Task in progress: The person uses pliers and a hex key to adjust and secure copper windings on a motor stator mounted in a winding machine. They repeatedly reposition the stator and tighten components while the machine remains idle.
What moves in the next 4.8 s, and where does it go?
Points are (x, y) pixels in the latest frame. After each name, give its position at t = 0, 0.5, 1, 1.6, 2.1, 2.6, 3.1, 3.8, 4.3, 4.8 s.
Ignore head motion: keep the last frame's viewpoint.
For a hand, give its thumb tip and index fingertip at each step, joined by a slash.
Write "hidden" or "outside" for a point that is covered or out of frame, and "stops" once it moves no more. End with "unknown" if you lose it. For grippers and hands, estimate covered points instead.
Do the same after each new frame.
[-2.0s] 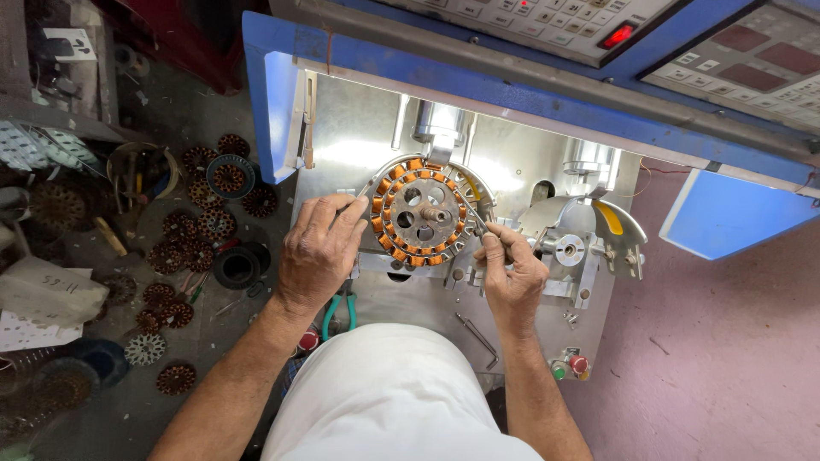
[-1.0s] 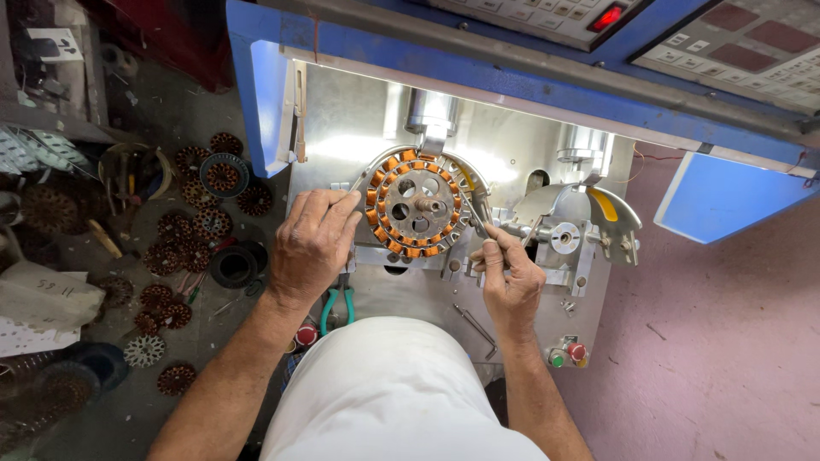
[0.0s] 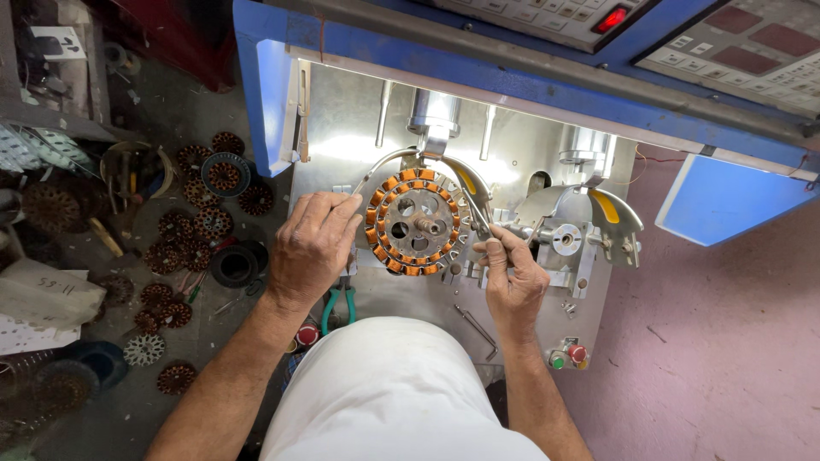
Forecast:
thin metal pick tool: (477, 213) (477, 213) (478, 215) (477, 216) (476, 216) (475, 214) (489, 218) (469, 243) (413, 300) (414, 297)
left hand: (358, 219)/(356, 198) (357, 219)/(357, 199) (356, 219)/(356, 200) (360, 234)/(346, 196) (340, 284)/(315, 253) (322, 276)/(302, 250) (460, 110)/(440, 111) (435, 116)/(410, 90) (330, 316)/(306, 307) (323, 341)/(310, 330)
right hand: (491, 241)/(491, 227) (491, 241)/(491, 229) (490, 242)/(491, 229) (490, 243)/(491, 232) (489, 244)/(490, 230) (490, 245)/(491, 232) (503, 248)/(505, 236) (484, 259)/(481, 251) (432, 307)/(435, 302) (434, 301)/(437, 294)

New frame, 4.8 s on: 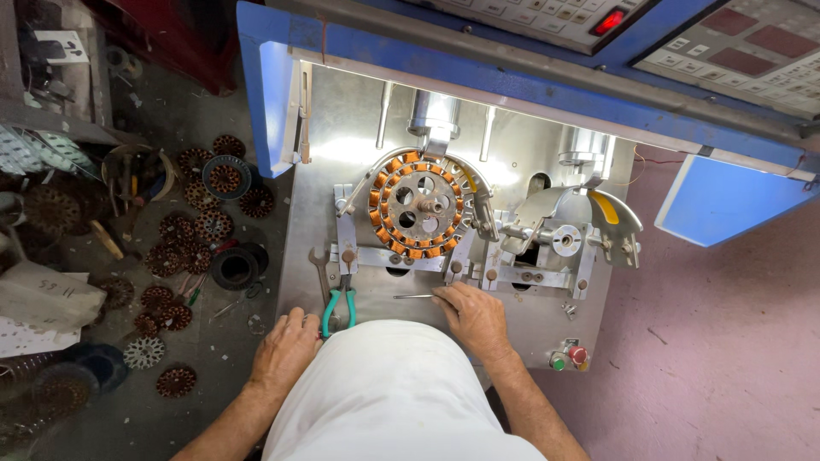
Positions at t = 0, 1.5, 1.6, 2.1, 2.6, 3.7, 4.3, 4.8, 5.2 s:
left hand: (325, 340)/(312, 330) (334, 284)/(319, 276) (340, 273)/(326, 263) (347, 227)/(334, 221) (343, 225)/(332, 212) (344, 222)/(333, 213) (344, 221)/(335, 216) stops
right hand: (435, 300)/(438, 294) (439, 296)/(441, 287) (448, 283)/(450, 274) (489, 226)/(495, 209) (485, 222)/(490, 209) stops

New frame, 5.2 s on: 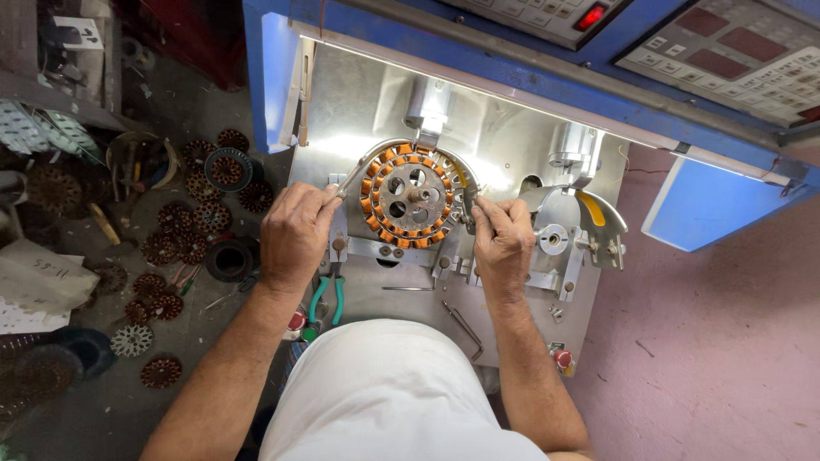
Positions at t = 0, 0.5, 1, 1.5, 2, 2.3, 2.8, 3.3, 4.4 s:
left hand: (339, 197)/(331, 196) (340, 198)/(334, 189) (342, 196)/(336, 188) (342, 197)/(337, 187) (349, 198)/(340, 189) (353, 195)/(347, 179) (355, 189)/(354, 176) stops

